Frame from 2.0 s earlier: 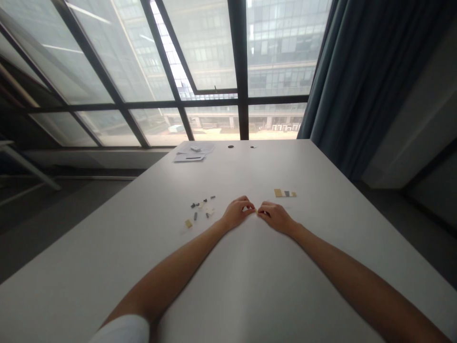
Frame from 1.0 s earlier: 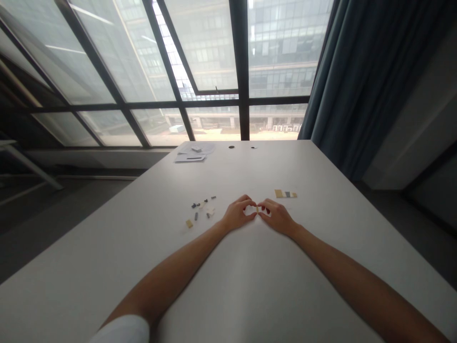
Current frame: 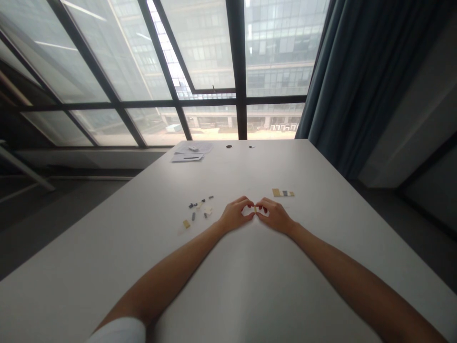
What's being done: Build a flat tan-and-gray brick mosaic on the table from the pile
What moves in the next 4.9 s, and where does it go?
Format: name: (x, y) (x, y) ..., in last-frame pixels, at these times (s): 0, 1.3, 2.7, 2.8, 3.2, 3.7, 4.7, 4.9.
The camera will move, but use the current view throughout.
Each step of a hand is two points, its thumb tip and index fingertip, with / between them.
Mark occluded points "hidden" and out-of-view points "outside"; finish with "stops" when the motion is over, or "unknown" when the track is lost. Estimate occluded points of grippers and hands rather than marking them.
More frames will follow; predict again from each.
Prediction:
small tan brick: (255, 210) (255, 209) (296, 193) stops
right hand: (259, 212)/(256, 209) (259, 212)/(257, 209) (297, 195)/(296, 193) stops

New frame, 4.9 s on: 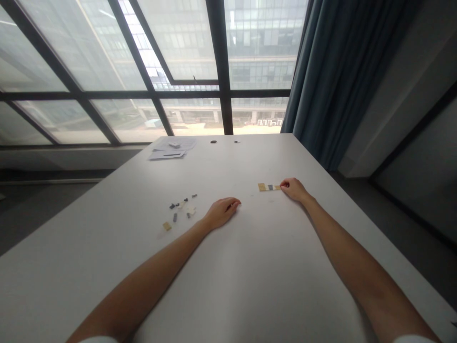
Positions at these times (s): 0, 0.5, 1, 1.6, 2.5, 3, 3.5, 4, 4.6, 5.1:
left hand: (238, 203)/(241, 205) (237, 203)/(241, 205) (236, 205)/(239, 207) (236, 207)/(240, 208) (236, 207)/(240, 208) (237, 207)/(241, 208) (236, 207)/(241, 208) (228, 196)/(233, 196) (170, 225)/(168, 217) (169, 230)/(166, 229)
right hand: (282, 187)/(281, 188) (287, 171)/(285, 173) (243, 209)/(247, 214) stops

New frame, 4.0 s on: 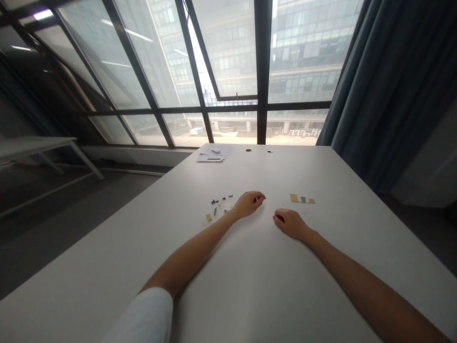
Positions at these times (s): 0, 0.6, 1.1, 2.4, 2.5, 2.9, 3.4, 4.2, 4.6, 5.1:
rectangular tan plate: (209, 217) (209, 218) (208, 219) (210, 217) (210, 217) (212, 216) (251, 211) (293, 208) stops
left hand: (261, 199)/(265, 200) (211, 216)/(209, 209) (210, 220)/(207, 219) (209, 220)/(208, 216) (209, 219)/(208, 215) (211, 220)/(210, 215) (249, 215)/(249, 209) (293, 212)/(291, 207) (292, 214)/(289, 210) (292, 211)/(291, 208)
right hand: (275, 216)/(279, 223) (276, 217)/(279, 223) (276, 216)/(280, 223) (276, 216)/(279, 223) (276, 216)/(279, 223) (276, 216)/(279, 222) (290, 197)/(289, 204) (299, 210)/(298, 212) stops

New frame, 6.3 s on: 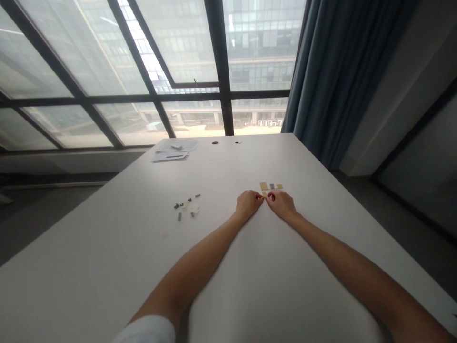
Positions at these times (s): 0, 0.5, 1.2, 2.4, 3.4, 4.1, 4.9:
left hand: (263, 198)/(262, 197) (263, 198)/(262, 198) (263, 197)/(262, 197) (263, 196)/(261, 197) (257, 197)/(257, 201) (258, 198)/(258, 202) (253, 195)/(254, 199)
right hand: (267, 197)/(268, 198) (268, 196)/(269, 198) (268, 196)/(270, 198) (268, 195)/(270, 197) (263, 216)/(262, 221) stops

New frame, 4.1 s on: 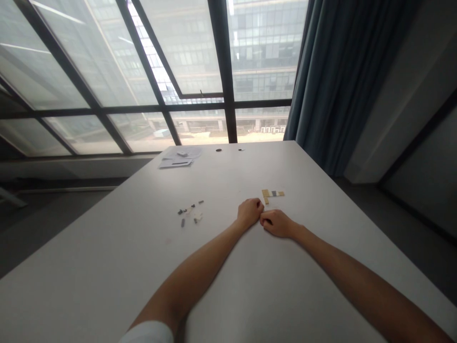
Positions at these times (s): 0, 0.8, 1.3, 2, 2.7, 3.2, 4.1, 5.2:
narrow gray brick: (183, 223) (183, 223) (183, 223) (183, 223) (189, 221) (233, 211) (257, 218) (258, 217)
left hand: (260, 205)/(260, 209) (256, 202)/(256, 206) (223, 193)/(224, 197) (181, 232)/(184, 221) (187, 228)/(189, 222) (231, 215)/(232, 209) (254, 224)/(256, 216) (255, 223)/(257, 214)
right hand: (265, 223)/(264, 227) (266, 222)/(264, 227) (267, 222)/(265, 228) (267, 222)/(266, 228) (267, 222)/(265, 227) (266, 222)/(265, 227) (261, 223)/(257, 216) (263, 223)/(259, 215)

